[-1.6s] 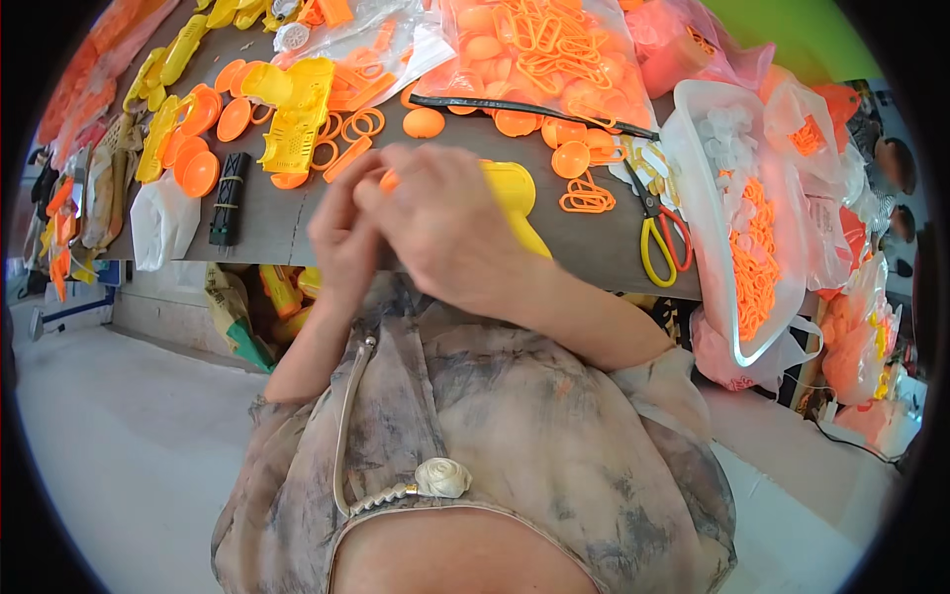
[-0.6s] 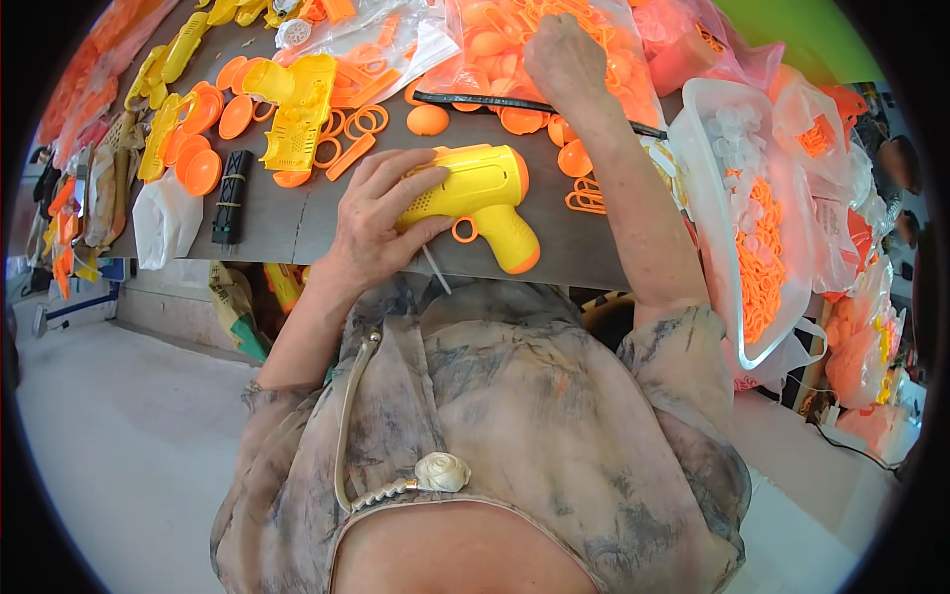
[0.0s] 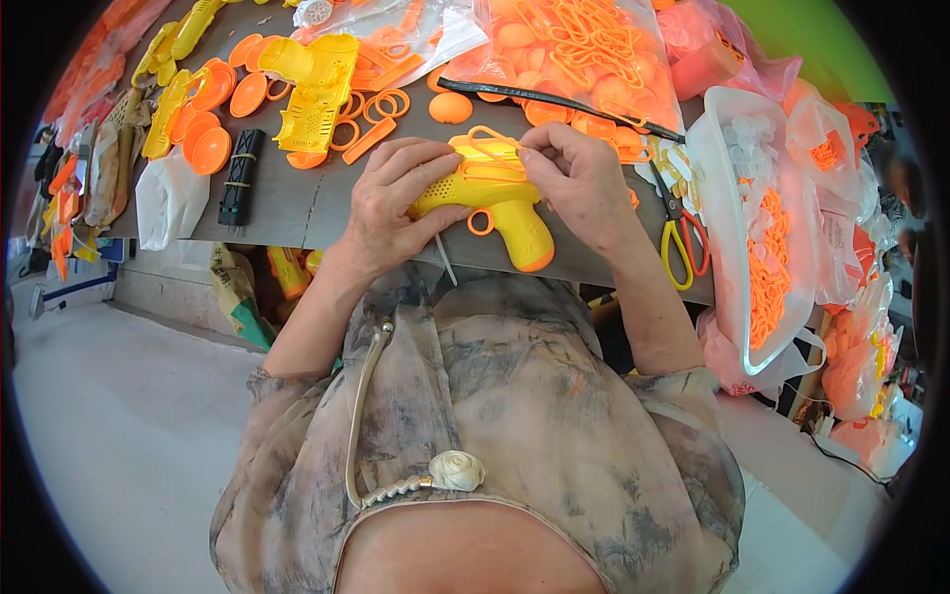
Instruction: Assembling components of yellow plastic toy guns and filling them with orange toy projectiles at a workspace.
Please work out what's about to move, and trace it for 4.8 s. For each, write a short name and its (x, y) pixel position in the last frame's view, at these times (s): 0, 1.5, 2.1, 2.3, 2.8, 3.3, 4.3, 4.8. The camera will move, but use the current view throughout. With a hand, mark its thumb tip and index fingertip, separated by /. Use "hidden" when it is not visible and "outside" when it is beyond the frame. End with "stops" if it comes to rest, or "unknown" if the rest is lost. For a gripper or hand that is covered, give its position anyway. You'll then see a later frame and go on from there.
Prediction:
yellow toy bubble gun: (487, 186) (487, 185) (485, 188) (486, 186) (484, 186) (489, 185) (486, 209) (486, 209)
orange oval trim ring: (493, 144) (487, 117) stops
yellow BUBBLE sticker: hidden hidden hidden hidden hidden (679, 167) (515, 159) (492, 246)
left hand: (463, 212)/(458, 159) (460, 214)/(476, 175) (446, 219)/(457, 171) (447, 216)/(455, 165) (446, 216)/(450, 156) (453, 220)/(456, 158) (507, 174)/(510, 168) (473, 248)/(482, 241)
right hand: (523, 152)/(520, 155) (520, 165)/(527, 166) (660, 156)/(664, 144) (675, 170)/(679, 162) (685, 164)/(685, 161) (678, 172)/(682, 164) (530, 177)/(528, 130) (529, 261)/(512, 247)

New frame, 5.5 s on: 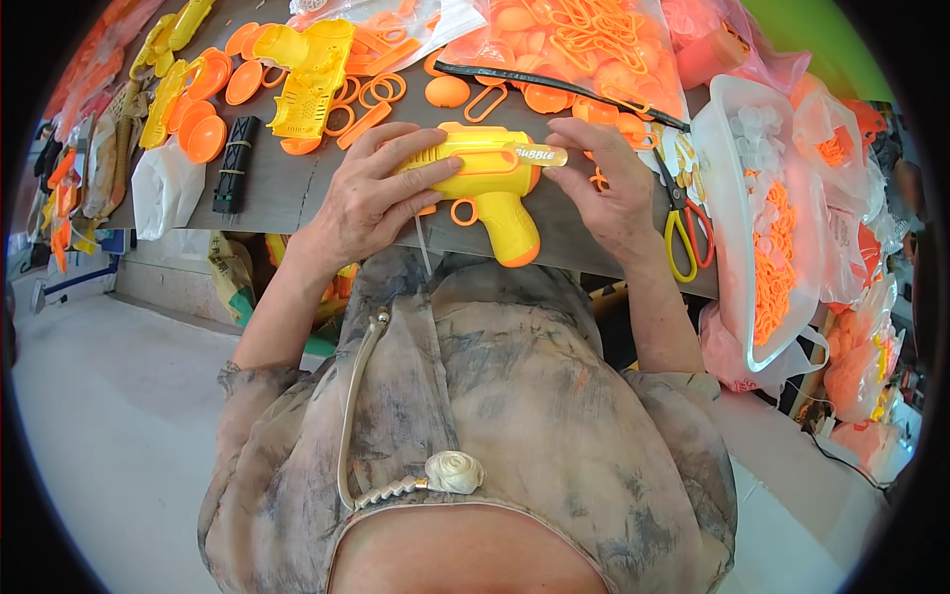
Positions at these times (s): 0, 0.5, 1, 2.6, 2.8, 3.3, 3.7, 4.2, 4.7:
yellow toy bubble gun: (478, 172) (479, 173) (478, 172) (436, 256) (331, 291) hidden hidden hidden hidden
yellow BUBBLE sticker: (536, 154) (487, 161) (484, 162) hidden hidden hidden hidden hidden hidden
yellow toy gun half shell: (310, 74) (310, 74) (310, 74) (310, 74) (310, 74) (310, 74) (314, 74) (458, 131) (500, 154)
left hand: (436, 197)/(459, 163) (438, 197)/(465, 163) (430, 199)/(470, 169) (434, 303)/(441, 210) (340, 314)/(339, 248) (266, 253)/(269, 238) (297, 94)/(283, 69) (449, 171)/(438, 134) (490, 224)/(493, 173)
right hand: (552, 170)/(555, 126) (510, 173)/(511, 124) (521, 161)/(516, 135) (452, 279)/(439, 206) (381, 284)/(360, 222) (468, 244)/(460, 211) (472, 232)/(470, 218) (497, 172)/(522, 107) (543, 141)/(546, 115)

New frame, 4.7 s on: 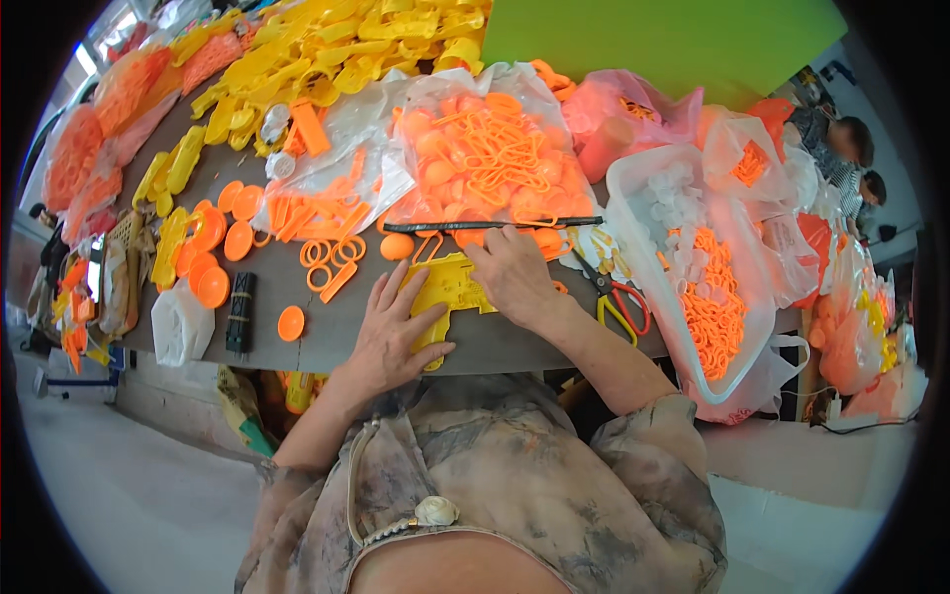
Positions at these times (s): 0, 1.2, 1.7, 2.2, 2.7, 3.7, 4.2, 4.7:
orange battery holder: (310, 128) (310, 128) (310, 128) (310, 128) (310, 128) (301, 96) (308, 25) (351, 81)
white motor with tube and wires: (276, 123) (276, 123) (276, 123) (276, 123) (276, 123) (276, 123) (280, 99) (301, 223)
left hand: (447, 348)/(441, 307) (432, 349)/(404, 296) (410, 336)/(394, 302) (398, 332)/(387, 309) (403, 329)/(393, 309) (402, 327)/(390, 306) (394, 318)/(387, 301) (271, 208)/(341, 206)
right hand: (479, 271)/(477, 249) (454, 74)/(449, 66) (610, 87)/(611, 88) (503, 103)/(501, 89) (515, 129)/(512, 111) (307, 106)/(325, 81) (312, 22)/(317, 21) (416, 54)/(381, 48)

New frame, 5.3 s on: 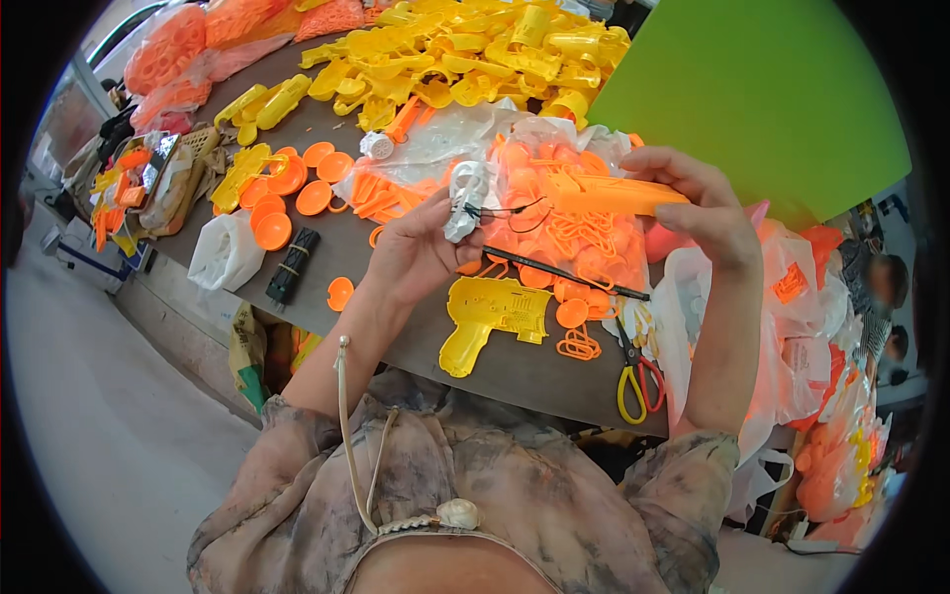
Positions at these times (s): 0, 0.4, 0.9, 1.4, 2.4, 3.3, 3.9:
orange battery holder: (616, 196) (583, 234) (584, 207) (585, 176) (529, 212) stops
white motor with tube and wires: (466, 198) (498, 209) (480, 201) (497, 185) (528, 207) (501, 267) (503, 265)
left hand: (435, 196)/(472, 186) (488, 214)/(503, 203) (475, 209)/(486, 197) (491, 189)/(501, 180) (519, 226)/(522, 198) (501, 293)/(494, 273) (504, 289)/(489, 280)
right hand: (658, 211)/(623, 165) (586, 210)/(572, 181) (518, 268)/(517, 252) (564, 194)/(557, 196) (528, 247)/(521, 244) (516, 306)/(519, 318) (518, 308)/(526, 317)

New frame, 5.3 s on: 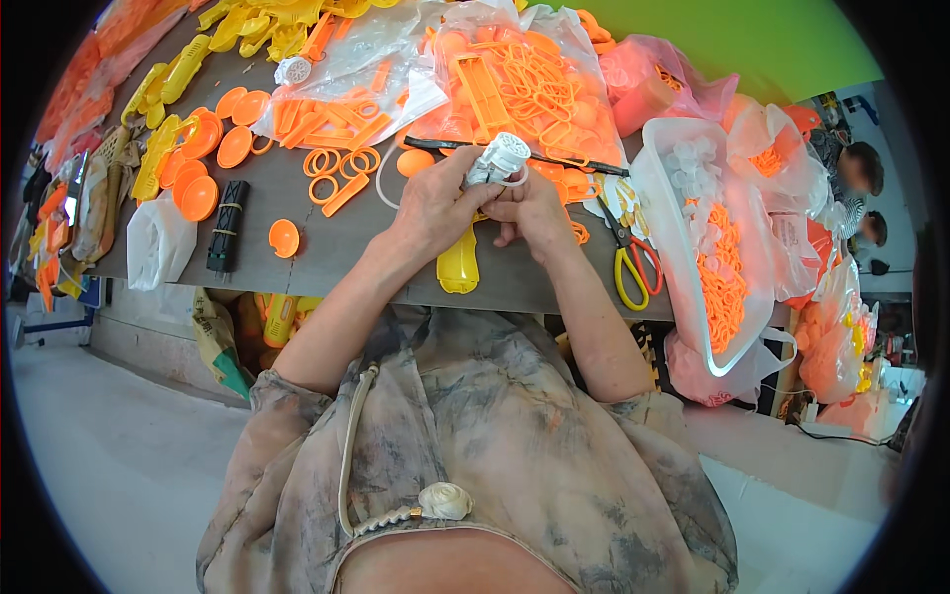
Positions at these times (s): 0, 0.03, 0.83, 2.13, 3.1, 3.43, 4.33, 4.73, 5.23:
orange battery holder: (481, 94) (481, 94) (481, 94) (481, 94) (423, 145) (409, 191) (400, 185) (403, 176) (421, 186)
flat orange plastic bar: (344, 195) (344, 195) (344, 195) (344, 195) (344, 195) (351, 212) (371, 261) (371, 251) (356, 202)
left hand: (496, 190)/(487, 159) (494, 189)/(484, 158) (493, 195)/(479, 161) (490, 280)/(505, 243) (424, 157)/(433, 128) (435, 207)/(432, 150) (426, 182)/(416, 163) (423, 175)/(411, 164) (442, 179)/(428, 157)
right hand: (486, 206)/(493, 186) (488, 205)/(496, 185) (496, 236)/(496, 201) (520, 167)/(516, 149) (534, 177)/(521, 156) (504, 175)/(508, 161) stops

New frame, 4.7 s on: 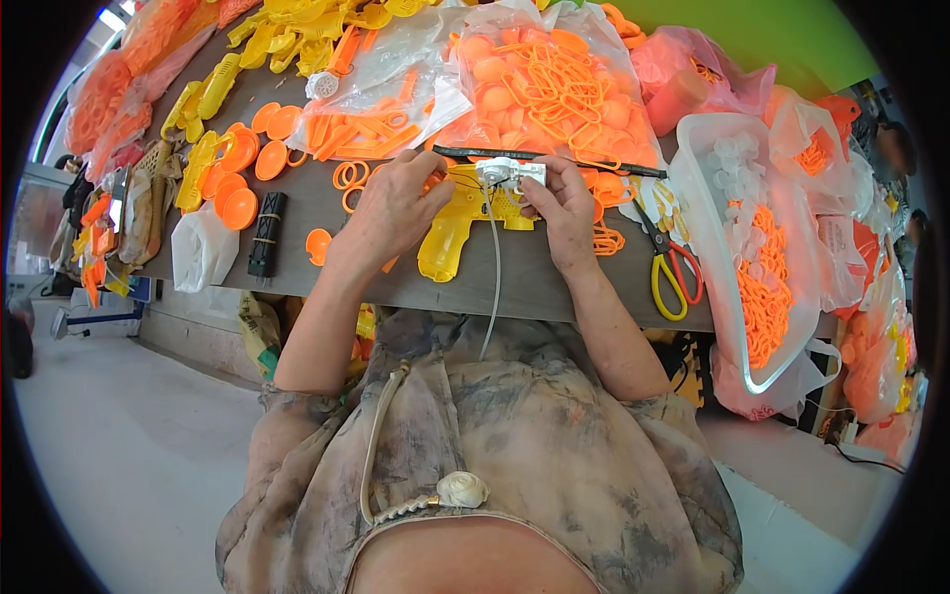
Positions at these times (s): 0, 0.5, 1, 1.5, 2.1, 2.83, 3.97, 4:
orange battery holder: (427, 187) (447, 195) (451, 229) (446, 224) (442, 224) (440, 231) (405, 252) (405, 252)
white motor with tube and wires: (509, 174) (512, 173) (513, 172) (511, 173) (505, 175) (501, 175) (472, 181) (472, 180)
flat orange plastic bar: (389, 264) (369, 220) stops
left hand: (447, 185)/(437, 174) (468, 188)/(455, 166) (458, 194)/(457, 165) (454, 189)/(454, 166) (448, 193)/(449, 168) (441, 194)/(446, 168) (447, 201)/(437, 185) (448, 202)/(438, 186)
right hand: (528, 181)/(532, 166) (532, 179)/(533, 165) (533, 178)/(534, 166) (528, 178)/(531, 165) (521, 181)/(525, 169) (523, 178)/(524, 174) (464, 181)/(458, 166) (465, 180)/(459, 164)

